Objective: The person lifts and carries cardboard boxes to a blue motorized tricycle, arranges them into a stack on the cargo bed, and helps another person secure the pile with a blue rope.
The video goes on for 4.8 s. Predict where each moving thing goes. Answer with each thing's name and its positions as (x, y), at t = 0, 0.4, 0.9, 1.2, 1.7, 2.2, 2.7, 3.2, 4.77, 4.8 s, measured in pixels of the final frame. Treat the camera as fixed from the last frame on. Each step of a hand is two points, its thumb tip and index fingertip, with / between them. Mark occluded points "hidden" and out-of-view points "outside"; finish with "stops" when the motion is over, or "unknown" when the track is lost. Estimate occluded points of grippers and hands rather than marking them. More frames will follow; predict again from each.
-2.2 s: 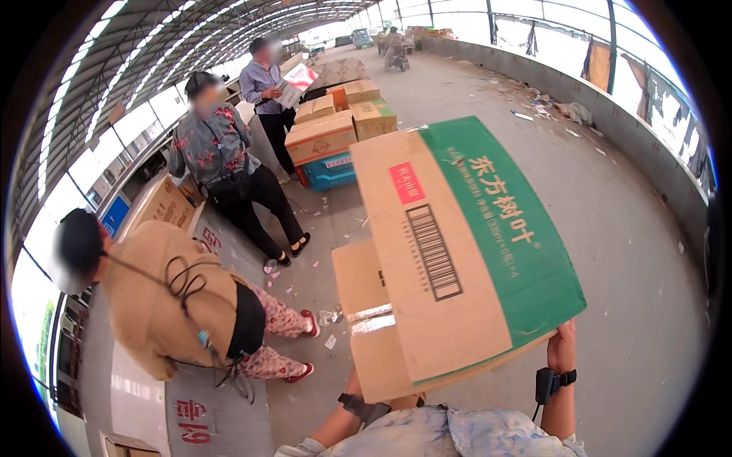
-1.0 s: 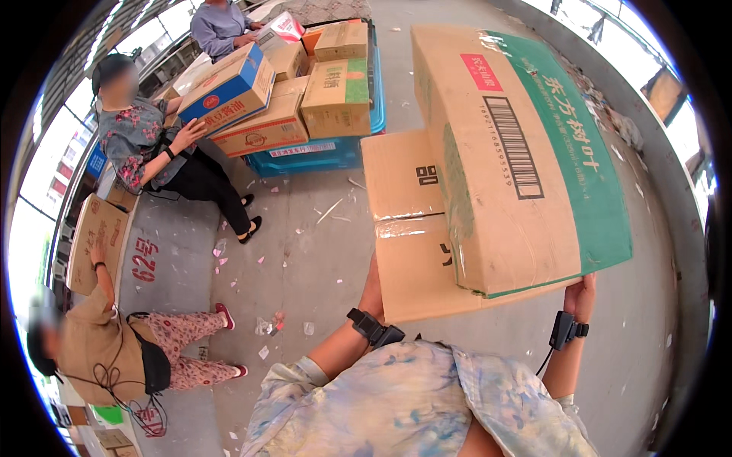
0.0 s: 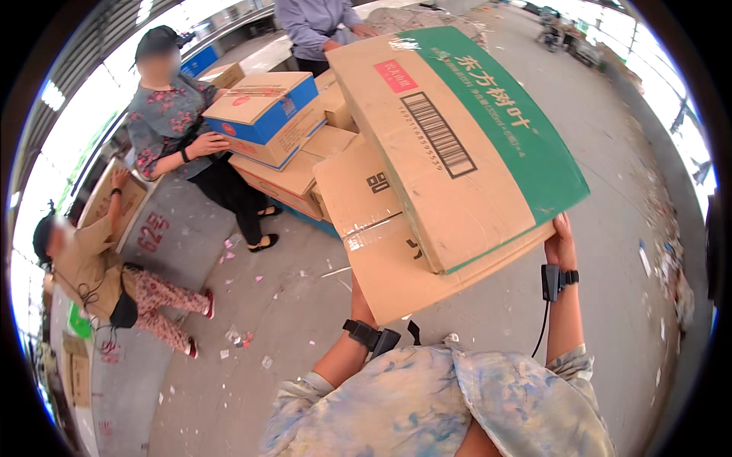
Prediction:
green and brown tea carton: (455, 143) (418, 146) (382, 116) (380, 115) (363, 127) (398, 101) (429, 68) (493, 54) (483, 57) (483, 56)
brown cardboard box with black lettering: (391, 228) (376, 237) (369, 211) (370, 206) (389, 241) (372, 188) stops
left hand: (374, 270)/(383, 262) (376, 276)/(379, 267) (370, 242)/(377, 237) (372, 240)/(376, 236) (359, 262)/(357, 255) (358, 167)/(348, 154) (434, 129)/(414, 117) (506, 79)/(486, 70) (487, 72)/(471, 73) (486, 71)/(471, 72)
right hand: (559, 218)/(551, 202) (525, 185)/(512, 174) (490, 126)/(479, 124) (485, 124)/(478, 122) (477, 129)/(469, 125) (465, 69)/(436, 76) (511, 52)/(486, 57) (545, 53)/(528, 53) (520, 64)/(513, 58) (521, 64)/(513, 58)

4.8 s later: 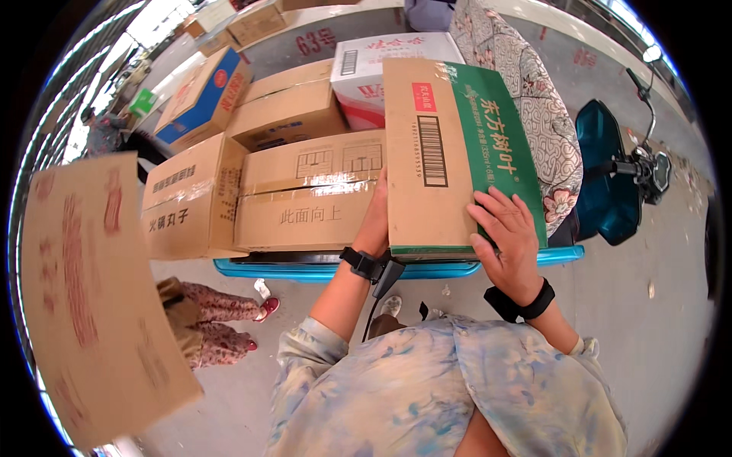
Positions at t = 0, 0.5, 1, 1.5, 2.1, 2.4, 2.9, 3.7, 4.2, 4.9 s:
green and brown tea carton: (460, 154) (463, 180) (463, 180) (463, 180) hidden hidden hidden hidden hidden hidden
left hand: (395, 183)/(396, 164) (350, 305)/(358, 290) (308, 397)/(308, 380) (252, 454)/(253, 444) (182, 417)/(183, 408) (175, 392)/(178, 383) (153, 385)/(156, 380) (119, 325)/(122, 320) (115, 301)/(119, 297) (110, 276)/(113, 274)
right hand: (480, 237)/(475, 211) (510, 275)/(499, 261) (337, 411)/(329, 402) (333, 376)/(336, 370) (342, 367)/(345, 364) (340, 382)/(345, 381) (258, 381)/(260, 379) (208, 327)/(213, 326) (192, 305)/(198, 306) (179, 283)/(184, 284)

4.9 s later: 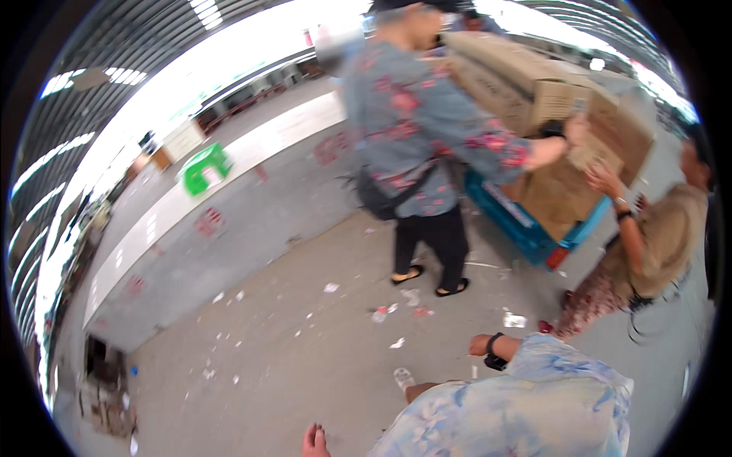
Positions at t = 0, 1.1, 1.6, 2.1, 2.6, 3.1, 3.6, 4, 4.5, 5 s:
bright green and white carton: (206, 169) (206, 169) (206, 169) (206, 169) (196, 170) (206, 182) (232, 194) (247, 209) (255, 256) (304, 338)
left hand: (318, 436)/(314, 429) (189, 313)/(192, 312) (173, 255)/(176, 254) (165, 217)/(168, 218) (164, 195)/(166, 195) (168, 196)/(167, 199) (182, 211)/(194, 213) (206, 207)/(219, 211) (232, 223)/(247, 232) (277, 268)/(291, 280)
right hand: (469, 355)/(472, 354) (311, 286)/(315, 287) (279, 251)/(283, 252) (206, 183)/(206, 177) (203, 174)/(207, 166) (210, 179)/(219, 177) (235, 186)/(239, 187) (259, 226)/(266, 224) (248, 302)/(265, 301) (289, 412)/(308, 403)

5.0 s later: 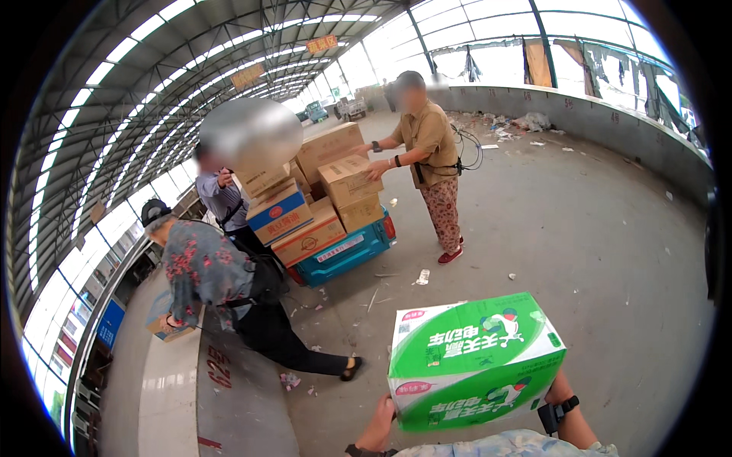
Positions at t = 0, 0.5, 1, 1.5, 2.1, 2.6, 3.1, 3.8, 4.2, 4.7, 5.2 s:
bright green and white carton: (475, 361) (482, 296) (440, 234) (394, 216) (394, 202) (391, 201) (403, 207) (402, 200) (402, 204) (406, 198) (406, 198)
left hand: (391, 399)/(404, 393) (411, 335)/(421, 331) (375, 269)/(393, 270) (376, 259)/(383, 264) (376, 253)/(385, 243) (406, 248)/(399, 243) (411, 261)/(403, 248) (397, 242)/(398, 238) (404, 238)/(402, 242) (443, 271)/(446, 266) (497, 303)/(502, 298)
right hand: (549, 355)/(533, 352) (548, 315)/(544, 305) (512, 231)/(507, 222) (447, 184)/(439, 181) (418, 144)/(410, 145) (395, 130)/(383, 126) (389, 124)/(374, 131) (401, 174)/(387, 153) (399, 185)/(389, 167) (496, 252)/(481, 240) (554, 285)/(543, 281)

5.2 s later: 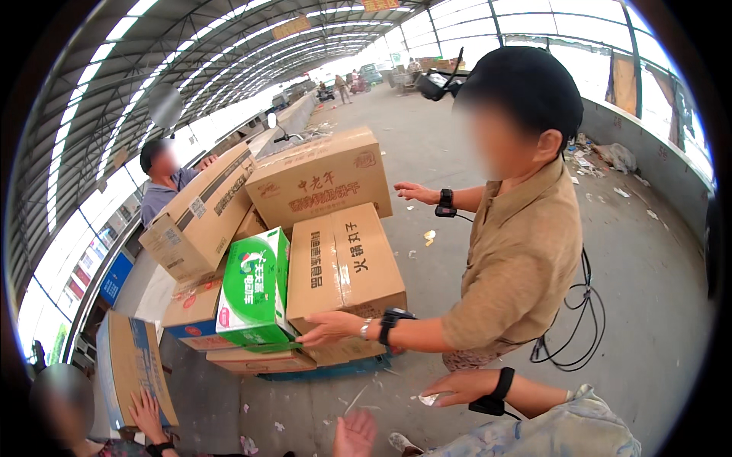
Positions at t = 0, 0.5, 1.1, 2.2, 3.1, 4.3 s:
left hand: (337, 418)/(356, 410) (371, 446)/(388, 437) (485, 456)/(498, 450) (635, 276)/(634, 277) (600, 205)/(599, 209) (533, 151)/(532, 155)
right hand: (437, 406)/(424, 395) (502, 452)/(495, 443) (587, 451)/(578, 442) (674, 295)/(670, 293) (628, 202)/(624, 204) (560, 154)/(556, 155)

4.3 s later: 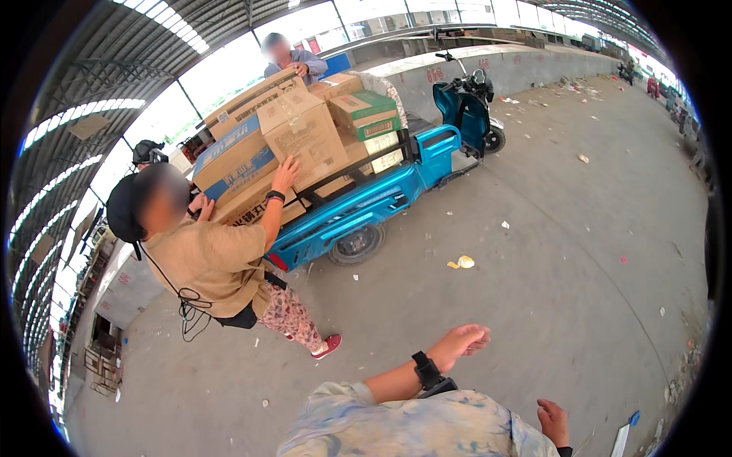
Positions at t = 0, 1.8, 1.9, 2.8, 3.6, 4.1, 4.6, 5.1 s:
left hand: (480, 330)/(487, 332) (643, 222)/(642, 227) (643, 221)/(641, 226) (682, 206)/(682, 211) (685, 208)/(686, 214) (692, 202)/(692, 207) stops
right hand: (541, 411)/(541, 402) (673, 274)/(669, 272) (673, 272)/(670, 271) (695, 254)/(692, 255) (707, 238)/(705, 238) (708, 234)/(707, 234) unknown

